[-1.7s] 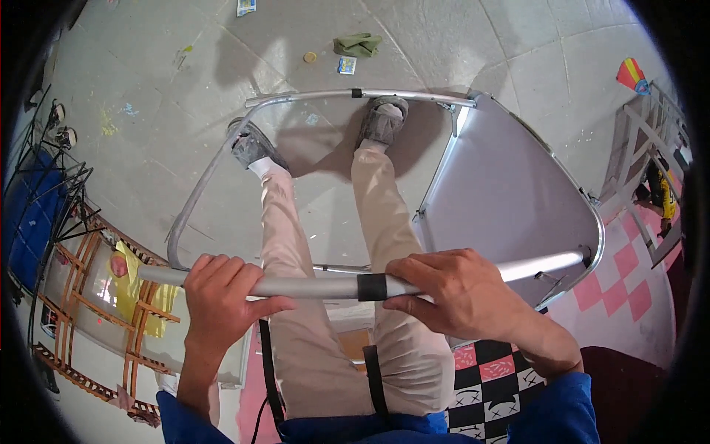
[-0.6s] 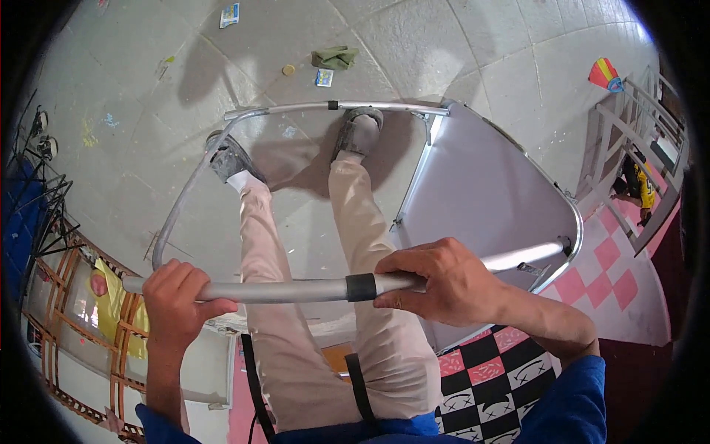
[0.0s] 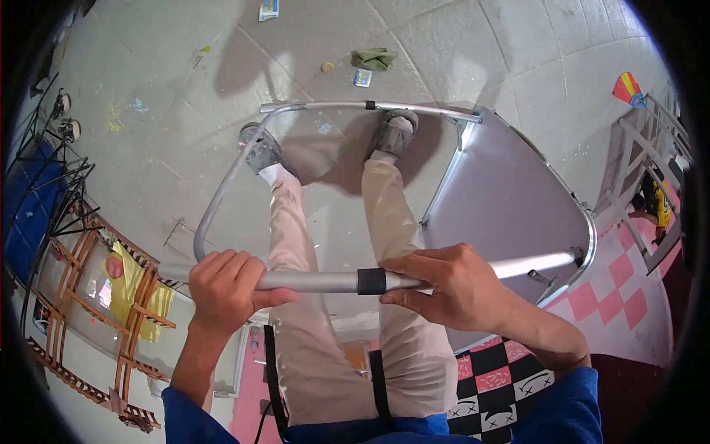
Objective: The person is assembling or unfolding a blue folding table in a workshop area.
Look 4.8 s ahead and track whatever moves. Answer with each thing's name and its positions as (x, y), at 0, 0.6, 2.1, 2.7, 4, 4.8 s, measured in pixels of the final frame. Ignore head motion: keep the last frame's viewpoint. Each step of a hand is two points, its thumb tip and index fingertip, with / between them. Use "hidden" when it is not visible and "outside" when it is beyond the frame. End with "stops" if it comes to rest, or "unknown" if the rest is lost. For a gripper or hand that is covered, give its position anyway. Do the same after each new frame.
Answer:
white folding table with aluminium legs: (472, 228) (460, 246) (476, 273) (490, 269) (460, 289) (475, 296)
left hand: (300, 296)/(247, 284) (245, 286)/(209, 257) (312, 407)/(271, 393) (274, 399)/(253, 381) (311, 391)/(272, 384) (303, 386)/(266, 374)
right hand: (395, 303)/(391, 267) (376, 296)/(394, 268) (465, 361)/(482, 331) (480, 346)/(473, 322) (441, 367)/(432, 343) (431, 365)/(426, 342)

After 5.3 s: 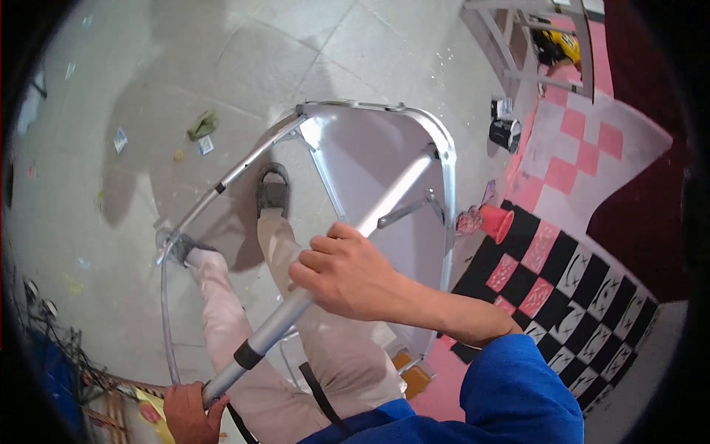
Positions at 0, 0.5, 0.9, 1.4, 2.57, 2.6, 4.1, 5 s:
white folding table with aluminium legs: (383, 228) (418, 235) (385, 238) (372, 244) (399, 364) (402, 360) (375, 396) (379, 392)
left hand: (225, 400)/(196, 384) (152, 337)/(135, 330) (132, 302)/(118, 303) (95, 251)/(85, 218) (337, 378)/(339, 377) (336, 380)/(337, 377) (346, 391)/(353, 388) (345, 396)/(351, 391)
right hand: (312, 286)/(310, 277) (436, 263)/(449, 247) (380, 350)/(397, 340) (311, 411)/(327, 409) (332, 397)/(323, 396) (328, 397)/(320, 397) (342, 401)/(335, 395) (345, 402)/(338, 398)

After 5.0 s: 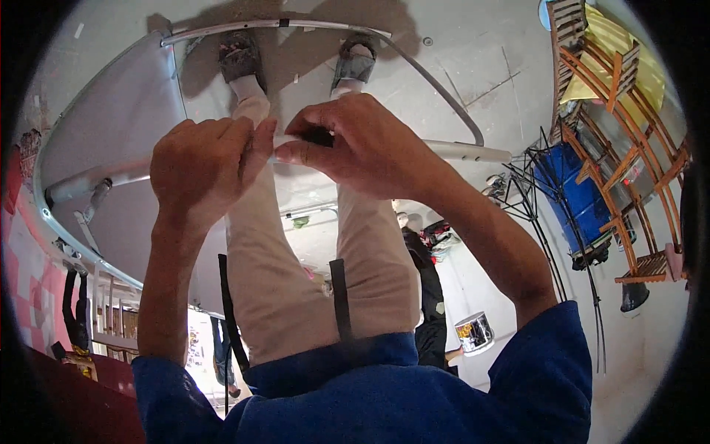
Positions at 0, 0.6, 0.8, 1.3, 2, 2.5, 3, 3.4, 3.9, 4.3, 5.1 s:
white folding table with aluminium legs: (139, 205) (135, 201) (131, 202) (130, 202) (155, 159) (125, 180) (118, 162) (120, 160) (130, 164) (153, 151) (195, 136)
left hand: (272, 130)/(239, 148) (298, 154)/(274, 140) (306, 159)/(285, 139) (297, 159)/(274, 152) (259, 154)/(250, 132) (225, 174)/(201, 167) (237, 146)/(213, 161) (238, 150)/(215, 161) (295, 173)/(284, 141) (285, 153)/(278, 151) (241, 145)/(234, 161)
right hand: (285, 156)/(300, 147) (318, 173)/(322, 141) (350, 171)/(354, 140) (349, 174)/(362, 147) (457, 163)/(467, 135) (275, 195)/(286, 153) (294, 185)/(312, 156) (287, 191)/(303, 162) (321, 186)/(333, 147) (454, 158)/(468, 134) (460, 178)/(460, 156)

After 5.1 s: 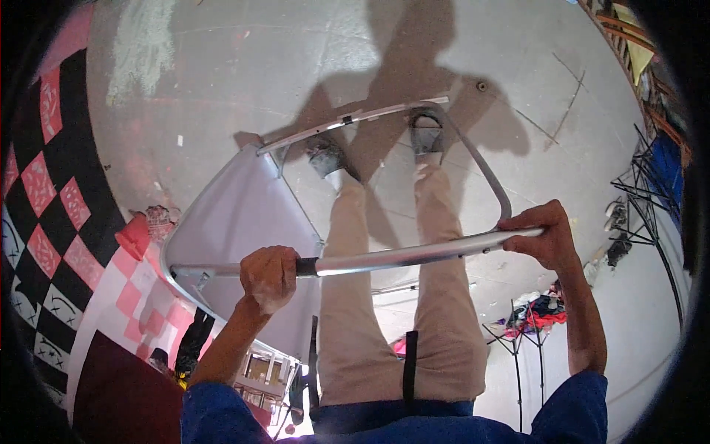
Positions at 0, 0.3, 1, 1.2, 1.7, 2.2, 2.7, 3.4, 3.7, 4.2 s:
white folding table with aluminium legs: (250, 255) (234, 259) (235, 236) (229, 242) (203, 249) (215, 256) (233, 267) (222, 261) (212, 268) (214, 266)
left hand: (294, 252)/(292, 262) (296, 246)/(293, 257) (338, 224)/(323, 232) (319, 228)/(308, 233) (252, 234)/(249, 245) (264, 235)/(268, 238) (270, 247)/(269, 235) (267, 250)/(259, 242) (266, 251)/(260, 242) (280, 250)/(265, 242)
right hand: (499, 250)/(498, 225) (468, 255)/(471, 230) (461, 205)/(461, 185) (380, 247)/(389, 215) (282, 263)/(302, 237) (273, 254)/(292, 236) (381, 210)/(378, 171) (500, 124)/(469, 110) (483, 134)/(462, 115) (486, 128)/(462, 114)

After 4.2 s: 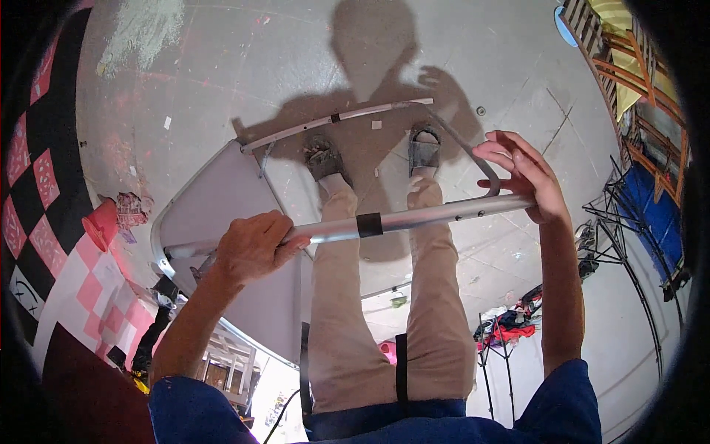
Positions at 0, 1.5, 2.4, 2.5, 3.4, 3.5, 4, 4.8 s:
white folding table with aluminium legs: (233, 255) (227, 272) (233, 298) (238, 294) (204, 278) (209, 268) (241, 266) (265, 286)
left hand: (305, 243)/(286, 234) (240, 269)/(219, 243) (289, 342)/(254, 346) (301, 350)/(276, 351) (262, 325)/(245, 316) (260, 323)/(243, 314) (273, 334)/(246, 330) (430, 353)/(427, 355)
right hand: (520, 147)/(494, 133) (479, 247)/(466, 212) (470, 237)/(459, 204) (470, 232)/(459, 201) (558, 140)/(557, 116) (558, 149)/(557, 127) (551, 159)/(552, 134) (560, 105)/(563, 103)

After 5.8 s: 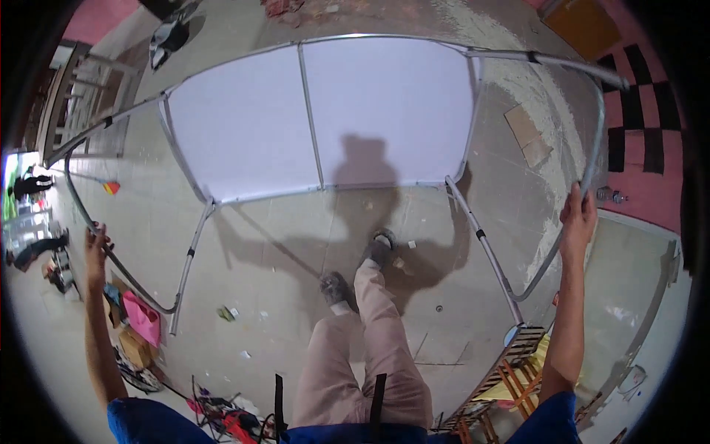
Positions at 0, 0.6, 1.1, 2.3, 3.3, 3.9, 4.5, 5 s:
white folding table with aluminium legs: (313, 120) (312, 101) (314, 104) (520, 93) (471, 79) (480, 81) (471, 82) (470, 80)
left hand: (96, 227)/(97, 222) (128, 129)/(128, 128) (142, 111)/(142, 105) (578, 167)/(541, 134) (550, 209)/(557, 197) (539, 197)/(522, 180) (537, 190)/(522, 195) (535, 191)/(521, 193)
right hand: (574, 183)/(570, 188) (527, 46)/(529, 57) (523, 49)/(523, 55) (480, 202)/(468, 202) (463, 211)/(458, 216) (465, 208)/(461, 213) (461, 216)/(455, 220) (460, 215)/(455, 220)

